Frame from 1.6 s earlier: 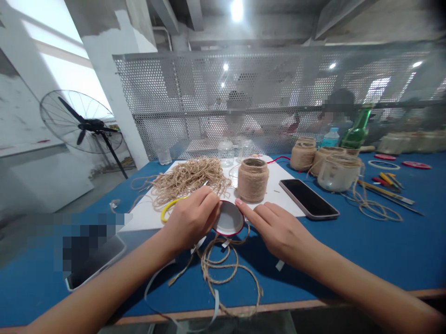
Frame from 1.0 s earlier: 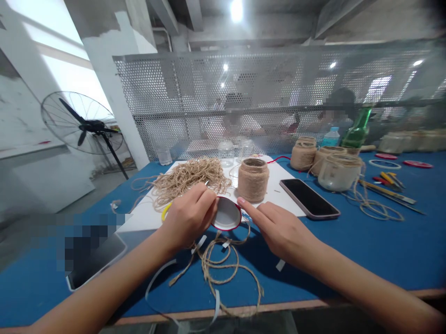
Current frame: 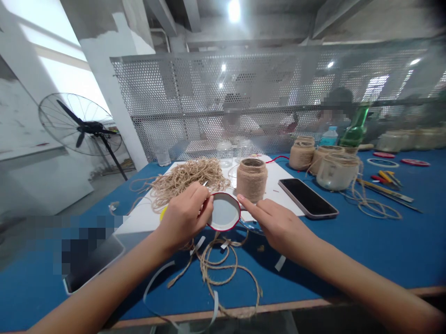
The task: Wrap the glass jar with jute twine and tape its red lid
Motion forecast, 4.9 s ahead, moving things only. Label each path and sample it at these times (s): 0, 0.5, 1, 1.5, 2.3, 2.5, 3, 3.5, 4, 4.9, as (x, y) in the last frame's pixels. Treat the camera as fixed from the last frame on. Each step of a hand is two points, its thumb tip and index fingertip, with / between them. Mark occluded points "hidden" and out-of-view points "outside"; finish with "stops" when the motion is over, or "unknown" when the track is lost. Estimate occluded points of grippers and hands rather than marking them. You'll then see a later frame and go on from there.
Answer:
red jar lid with white inside: (224, 212) (225, 214) (226, 214) (225, 216) (226, 223) (224, 220) (223, 214) (223, 209) (222, 207) (215, 199)
thin white tape roll: (254, 221) (256, 224) (258, 220) (259, 225) (263, 219) (263, 222) (260, 230) (256, 231) (248, 233) (237, 231)
left hand: (211, 200)/(207, 205) (213, 200)/(208, 206) (213, 201)/(209, 207) (213, 201)/(209, 207) (215, 207)/(220, 204) (212, 204)/(216, 202) (212, 201)/(215, 196) (211, 199)/(217, 188) (210, 195)/(216, 188) (200, 188)/(205, 181)
right hand: (262, 217)/(240, 199) (258, 212)/(239, 195) (260, 207)/(240, 193) (260, 209)/(239, 195) (262, 203)/(242, 194) (262, 207)/(241, 196) (258, 213)/(237, 199) (254, 212)/(233, 197) (248, 218)/(233, 191) (241, 209)/(226, 188)

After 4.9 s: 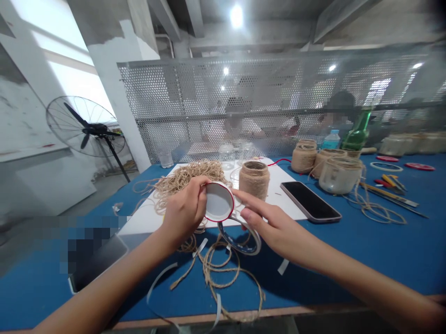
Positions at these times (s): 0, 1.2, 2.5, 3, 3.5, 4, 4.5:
red jar lid with white inside: (218, 201) (225, 208) (210, 203) (210, 202) (213, 201) (215, 203) (218, 206)
thin white tape roll: (240, 234) (236, 249) (234, 236) (234, 238) (237, 236) (237, 238) (238, 241)
left hand: (203, 190)/(208, 183) (217, 196)/(215, 188) (203, 192)/(214, 180) (202, 190)/(212, 180) (200, 189)/(212, 181) (204, 191)/(212, 182) (209, 194)/(215, 186)
right hand: (243, 211)/(229, 191) (227, 213)/(212, 204) (234, 223)/(239, 258) (230, 221)/(237, 255) (229, 219)/(236, 250) (228, 220)/(232, 252) (229, 219)/(218, 244)

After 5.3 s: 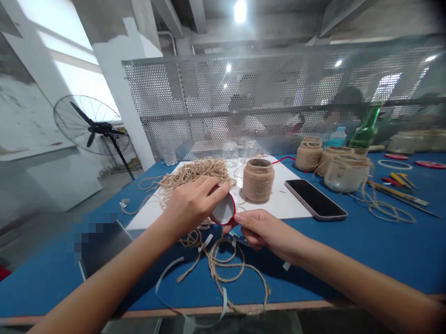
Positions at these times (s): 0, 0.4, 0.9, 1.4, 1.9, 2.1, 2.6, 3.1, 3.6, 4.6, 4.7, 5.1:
thin white tape roll: (246, 233) (248, 230) (245, 228) (247, 230) (247, 238) (246, 239) (243, 242) (244, 240) (245, 237) (247, 233) stops
right hand: (235, 212)/(227, 235) (239, 211)/(236, 235) (245, 203)/(249, 231) (246, 206)/(248, 230) (249, 209)/(255, 230) (245, 211)/(251, 234) (240, 215)/(247, 244) (239, 213)/(247, 243) (238, 211)/(246, 243) (241, 204)/(240, 241) (240, 203)/(241, 240) (238, 204)/(242, 237)

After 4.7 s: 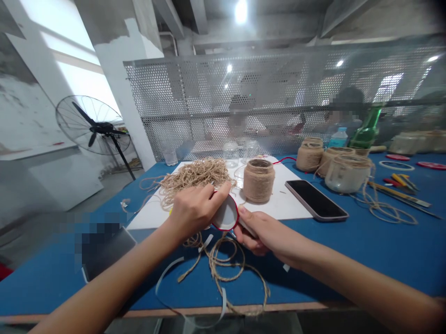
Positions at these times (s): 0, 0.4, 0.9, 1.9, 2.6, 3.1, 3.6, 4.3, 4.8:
red jar lid with white inside: (225, 212) (224, 218) (224, 220) (214, 207) (212, 209) (215, 206) (216, 203) (220, 204) (219, 206)
thin white tape roll: (248, 234) (248, 232) (249, 232) (246, 234) (242, 248) (239, 249) (236, 243) stops
left hand: (219, 197)/(227, 187) (226, 202)/(224, 195) (226, 208)/(232, 203) (210, 193)/(217, 191) (211, 194)/(217, 192) (210, 190)/(217, 188) (213, 190)/(215, 184) (215, 192)/(218, 184) (216, 193)/(221, 185)
right hand: (241, 204)/(241, 241) (239, 205)/(243, 237) (239, 206)/(242, 237) (244, 208)/(254, 235) (244, 213)/(253, 241) (238, 214)/(246, 244) (236, 211)/(242, 242) (234, 211)/(233, 244) (233, 210)/(238, 243)

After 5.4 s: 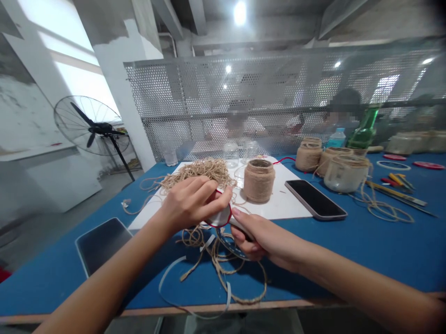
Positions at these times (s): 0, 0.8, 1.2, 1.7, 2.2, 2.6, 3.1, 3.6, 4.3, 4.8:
red jar lid with white inside: (218, 211) (221, 215) (222, 214) (223, 218) (215, 209) (215, 209) (215, 208) (218, 212) (223, 216) (223, 217)
thin white tape roll: (237, 238) (240, 238) (241, 237) (242, 236) (240, 235) (241, 235) (244, 231) (248, 227) stops
left hand: (217, 194)/(229, 191) (224, 206)/(235, 203) (228, 208)/(235, 205) (224, 207)/(231, 203) (212, 192)/(218, 192) (210, 191)/(216, 191) (210, 191)/(215, 192) (214, 195)/(221, 195) (218, 202)/(226, 202) (217, 199)/(221, 201)
right hand: (235, 207)/(243, 237) (236, 209)/(244, 235) (237, 207)/(242, 232) (239, 203)/(242, 233) (238, 206)/(244, 235) (238, 207)/(251, 234) (238, 204)/(238, 236) (240, 209)/(239, 227) (239, 205)/(251, 221) (241, 200)/(256, 214)

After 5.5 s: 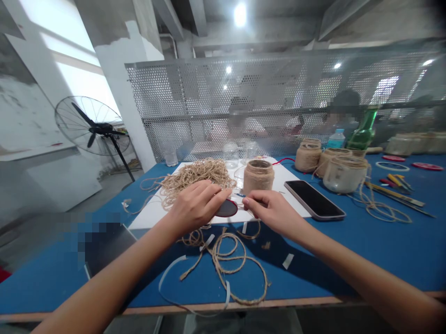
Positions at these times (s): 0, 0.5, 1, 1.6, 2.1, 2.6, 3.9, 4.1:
red jar lid with white inside: (225, 208) (231, 219) (230, 221) (232, 218) (228, 209) (217, 201) (234, 205) (236, 202)
thin white tape roll: (247, 223) (248, 223) (249, 219) (253, 190) (259, 182) (251, 198) (247, 226) (247, 226)
left hand: (220, 201)/(229, 194) (223, 214)/(229, 210) (231, 215)/(231, 214) (237, 204)/(234, 213) (228, 193)/(226, 198) (216, 185)/(216, 189) (199, 182)/(200, 188) (214, 183)/(209, 203)
right hand: (244, 200)/(250, 214) (246, 208)/(244, 212) (244, 215)/(246, 218) (243, 205)/(246, 216) (248, 196)/(249, 199) (246, 210)/(247, 214) (244, 202)/(246, 204) (249, 203)/(247, 203)

